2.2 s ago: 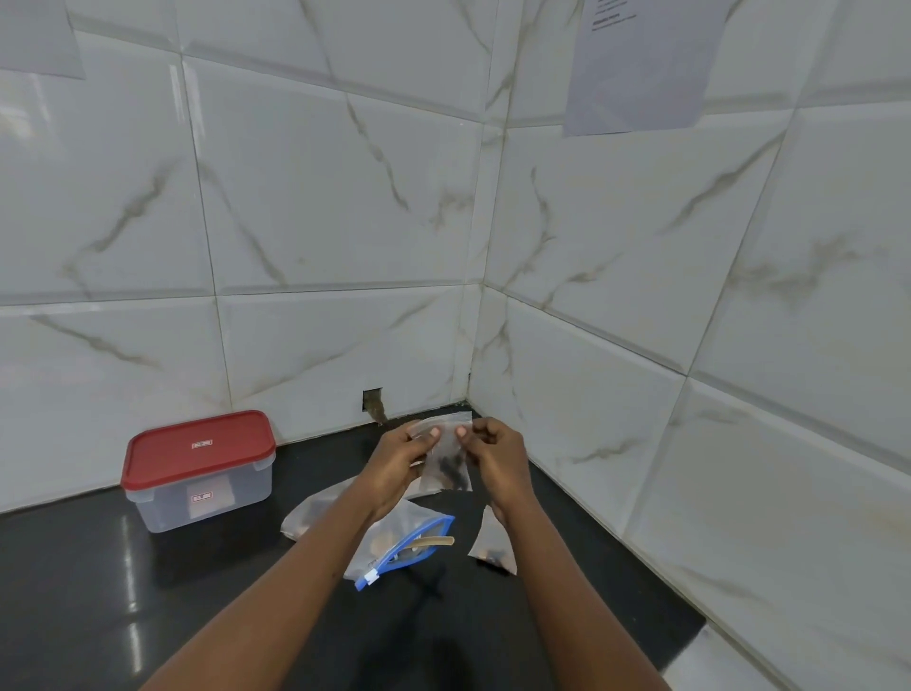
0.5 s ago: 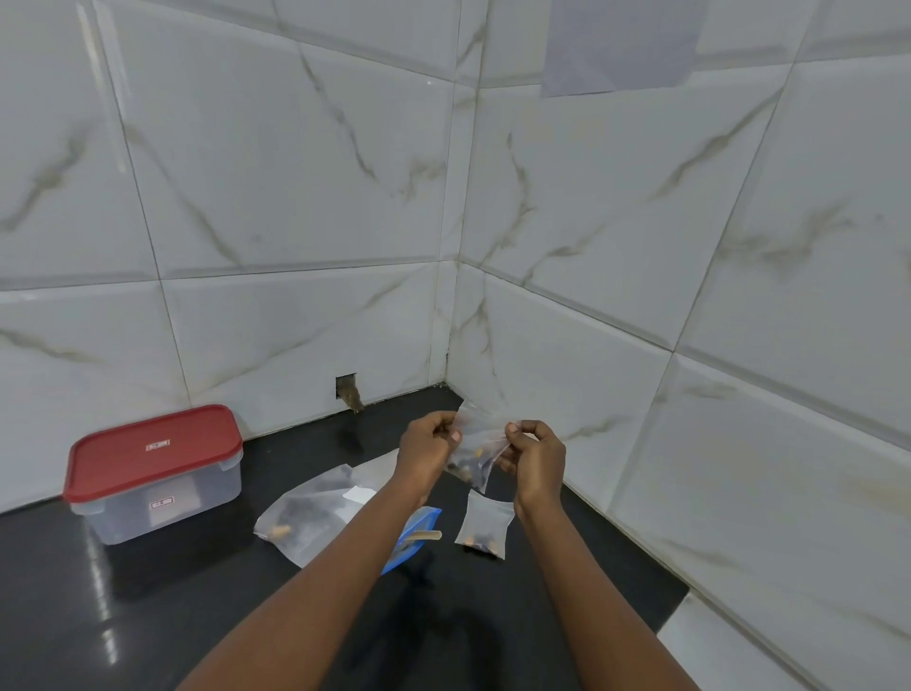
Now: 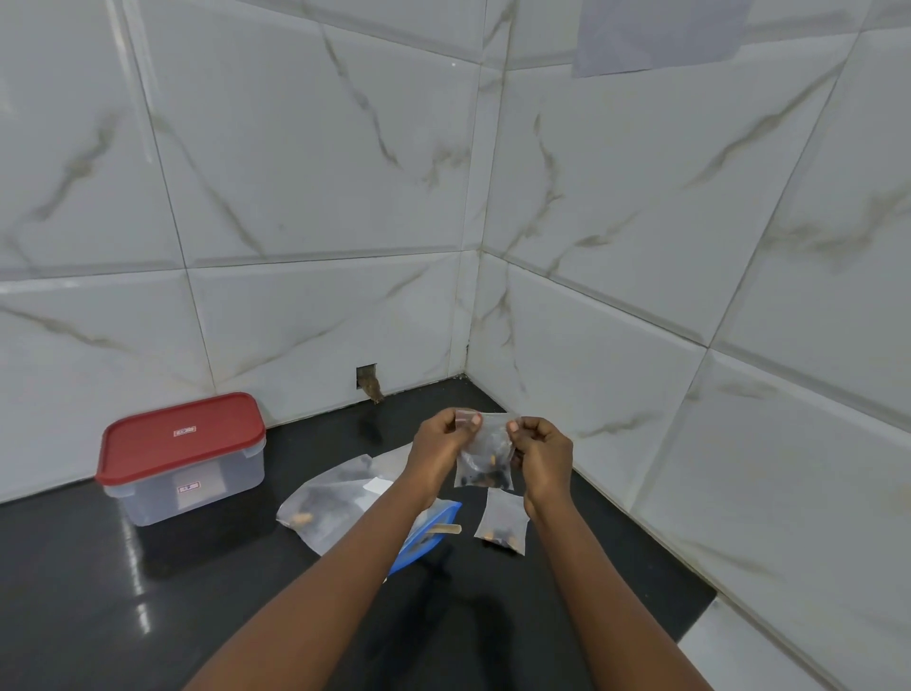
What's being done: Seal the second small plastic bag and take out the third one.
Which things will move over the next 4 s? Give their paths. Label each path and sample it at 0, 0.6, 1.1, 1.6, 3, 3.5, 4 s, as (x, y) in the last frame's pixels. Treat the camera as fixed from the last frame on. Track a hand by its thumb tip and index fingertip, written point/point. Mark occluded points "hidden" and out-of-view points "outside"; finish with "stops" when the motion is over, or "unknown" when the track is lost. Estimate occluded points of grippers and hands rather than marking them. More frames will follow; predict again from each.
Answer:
small clear plastic bag with dark granules: (485, 452) (473, 450) (480, 461) (480, 460) (496, 537) stops
small clear plastic zip bag: (391, 462) (391, 462) (391, 462) (391, 462) (391, 462) (391, 462) (417, 441)
left hand: (476, 418)/(479, 421) (456, 415)/(456, 416) (491, 431)/(486, 426) (475, 428)/(476, 428) (498, 496)/(488, 498) (399, 460)/(393, 445) (404, 478)/(387, 458)
right hand: (508, 427)/(509, 426) (498, 435)/(495, 428) (500, 438)/(492, 434) (502, 440)/(506, 439) (527, 519)/(520, 514) (456, 458)/(456, 453) (446, 445)/(439, 447)

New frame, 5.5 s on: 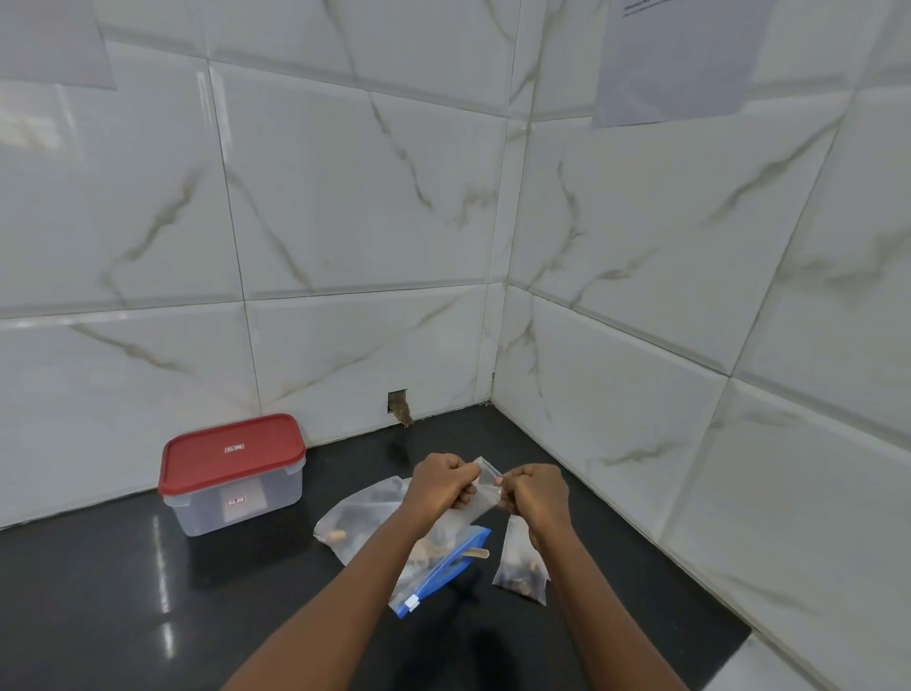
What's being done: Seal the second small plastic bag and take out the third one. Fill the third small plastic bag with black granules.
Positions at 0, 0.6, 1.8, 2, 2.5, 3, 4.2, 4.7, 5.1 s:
small clear plastic zip bag: (481, 490) (474, 513) (475, 489) (474, 485) (468, 486) (461, 484) (394, 490) (379, 477) (367, 478)
large clear bag with blue zipper: (423, 556) (423, 556) (423, 556) (423, 556) (423, 556) (423, 556) (389, 540) (387, 523) (376, 523)
left hand: (474, 467)/(475, 484) (489, 479)/(470, 497) (500, 525)/(488, 463) (498, 511)/(486, 468) (496, 521)/(486, 470) (484, 509)/(471, 470) (407, 503)/(405, 476) (385, 497)/(385, 468) (380, 496)/(380, 478)
right hand: (504, 487)/(497, 487) (493, 488)/(477, 479) (486, 496)/(476, 472) (476, 483)/(467, 468) (477, 477)/(466, 459) (490, 478)/(478, 466) (405, 512)/(410, 525) (419, 515)/(411, 527) (397, 515)/(398, 522)

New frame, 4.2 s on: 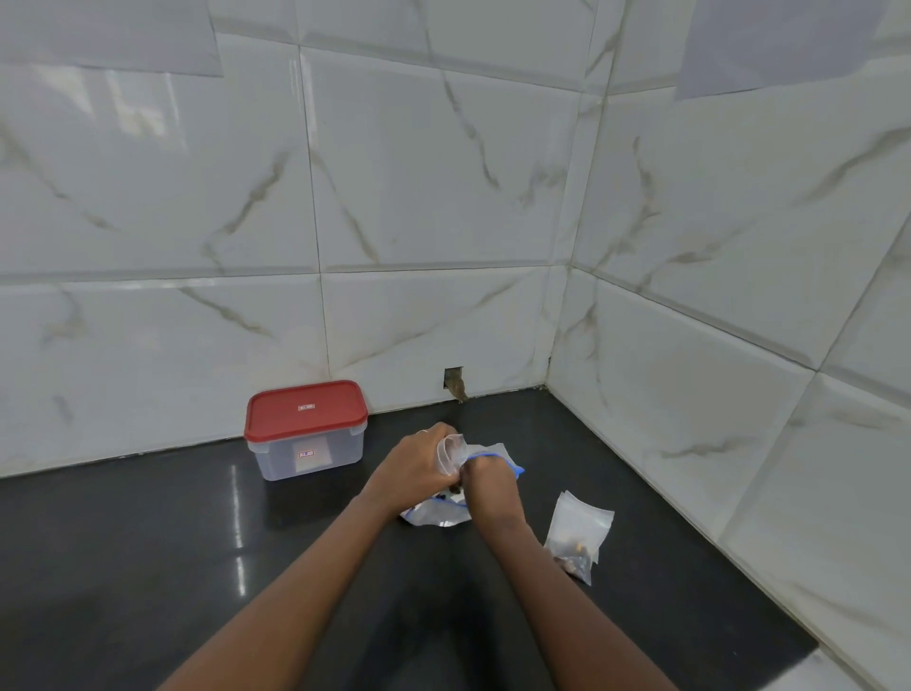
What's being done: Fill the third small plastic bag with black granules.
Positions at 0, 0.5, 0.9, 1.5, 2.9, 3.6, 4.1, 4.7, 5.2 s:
small clear plastic zip bag: (450, 454) (436, 442) (425, 442) (415, 439) (416, 440) stops
large clear bag with blue zipper: (443, 502) (441, 486) (431, 485) stops
left hand: (461, 468)/(460, 444) (440, 462)/(441, 435) (436, 459)/(436, 443) (433, 457)/(427, 431) (436, 458)/(429, 430) (445, 465)/(435, 438) (441, 464)/(432, 439) (436, 467)/(431, 438) (445, 467)/(432, 437)
right hand: (458, 478)/(462, 491) (471, 483)/(463, 493) (450, 480)/(451, 488) (449, 478)/(447, 476) (440, 479)/(436, 476) (449, 474)/(435, 487) (459, 476)/(442, 483) (453, 489)/(450, 486) (450, 478)/(450, 476)

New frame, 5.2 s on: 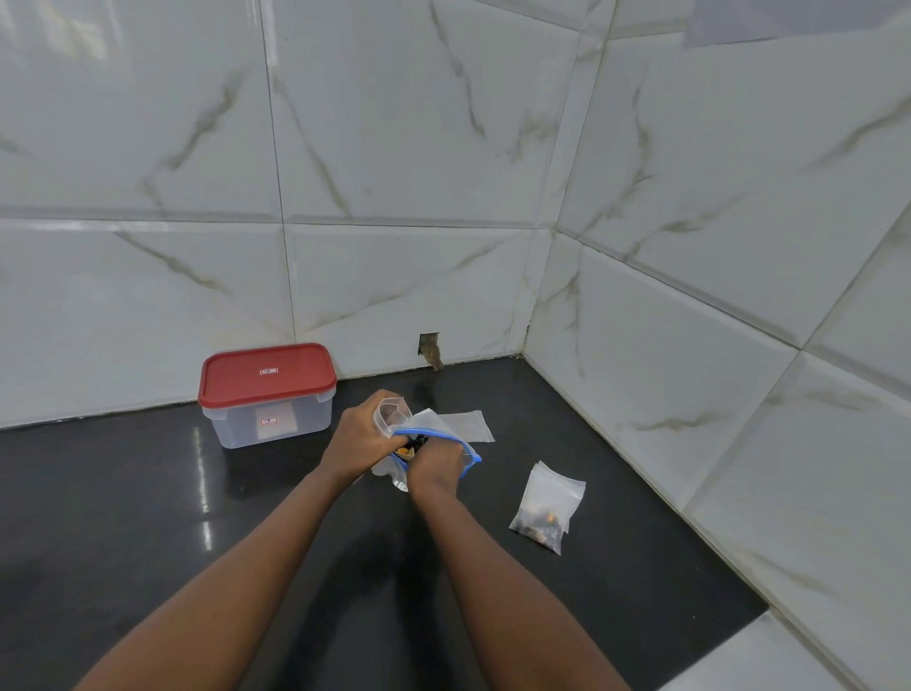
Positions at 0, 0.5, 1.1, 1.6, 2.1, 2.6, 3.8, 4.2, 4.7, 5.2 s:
small clear plastic zip bag: (391, 416) (403, 404) (408, 385) (414, 391) (426, 393) (435, 409) (419, 404) (419, 420) stops
large clear bag with blue zipper: (400, 462) (407, 452) (427, 438) (433, 440) (444, 438) (448, 450) (443, 447) (433, 459) (427, 458) (426, 457)
small wooden spoon: (407, 454) (419, 439) (459, 431) (473, 436) (515, 429) (483, 403) (478, 441) (446, 452) (437, 447) (436, 443)
left hand: (417, 439)/(405, 407) (422, 420)/(406, 392) (423, 402)/(405, 377) (433, 412)/(416, 383) (454, 410)/(430, 381) (461, 427)/(442, 390) (436, 411)/(426, 392) (437, 430)/(430, 409) stops
right hand: (423, 450)/(423, 447) (446, 439)/(438, 437) (495, 437)/(485, 437) (514, 445)/(497, 438) (563, 437)/(546, 430) (520, 401)/(508, 394) (502, 453)/(488, 447) (463, 447)/(458, 443) (459, 440)/(453, 439) (458, 444)/(448, 449)

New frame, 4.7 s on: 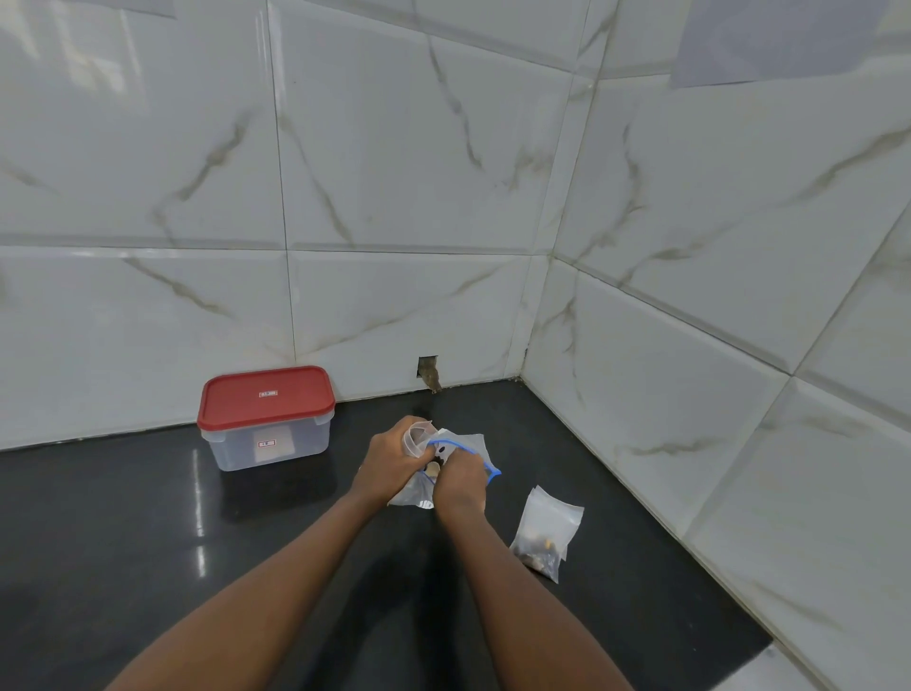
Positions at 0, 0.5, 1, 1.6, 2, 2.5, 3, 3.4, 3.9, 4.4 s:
small clear plastic zip bag: (417, 439) (420, 439) (439, 460) (438, 421) (435, 420) (439, 429) (444, 433) (445, 436) (434, 429) (430, 448)
large clear bag with blue zipper: (423, 482) (421, 481) (440, 484) (451, 468) (450, 464) (453, 469) (461, 473) (461, 473) (450, 471) (441, 491)
small wooden spoon: (433, 470) (432, 467) (455, 465) (483, 463) (518, 452) (524, 437) (489, 422) (471, 427) (514, 456) (453, 481)
left hand: (434, 446)/(429, 428) (437, 448)/(428, 425) (453, 467)/(444, 441) (450, 433)/(439, 413) (449, 430)/(434, 409) (457, 441)/(438, 416) (467, 451)/(447, 414) (466, 448)/(446, 415) (449, 435)/(437, 416) (441, 450)/(439, 436)
right hand: (455, 464)/(449, 462) (454, 468)/(444, 473) (454, 483)/(444, 488) (519, 472)/(506, 465) (560, 468)/(545, 462) (572, 445)/(556, 443) (527, 420)/(513, 416) (496, 464)/(490, 428) (559, 466)/(542, 461) (460, 470)/(457, 467)

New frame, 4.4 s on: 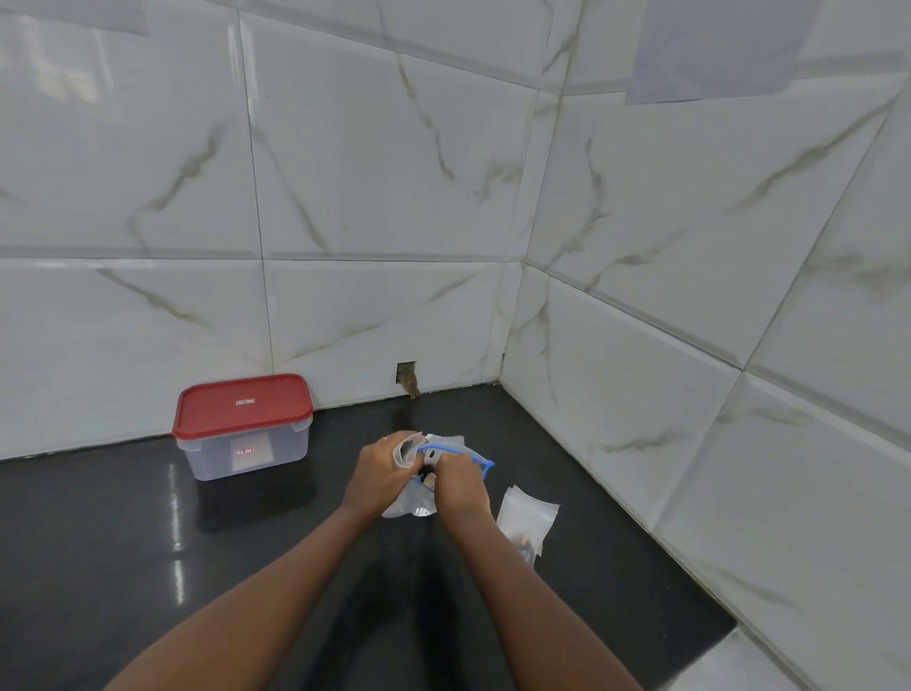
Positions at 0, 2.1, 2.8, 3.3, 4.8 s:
small clear plastic zip bag: (407, 450) (436, 451) (422, 418) (422, 412) (425, 425)
large clear bag with blue zipper: (419, 492) (433, 492) (437, 468) stops
small wooden spoon: (430, 482) (455, 468) (455, 446) (500, 437) (523, 425)
left hand: (418, 452)/(416, 438) (454, 456)/(441, 436) (435, 425)/(429, 412) (442, 418)/(423, 404) (439, 434)/(430, 414)
right hand: (436, 470)/(435, 469) (461, 468)/(461, 469) (489, 448)/(487, 446) (546, 446)/(529, 440) (564, 423)/(549, 408)

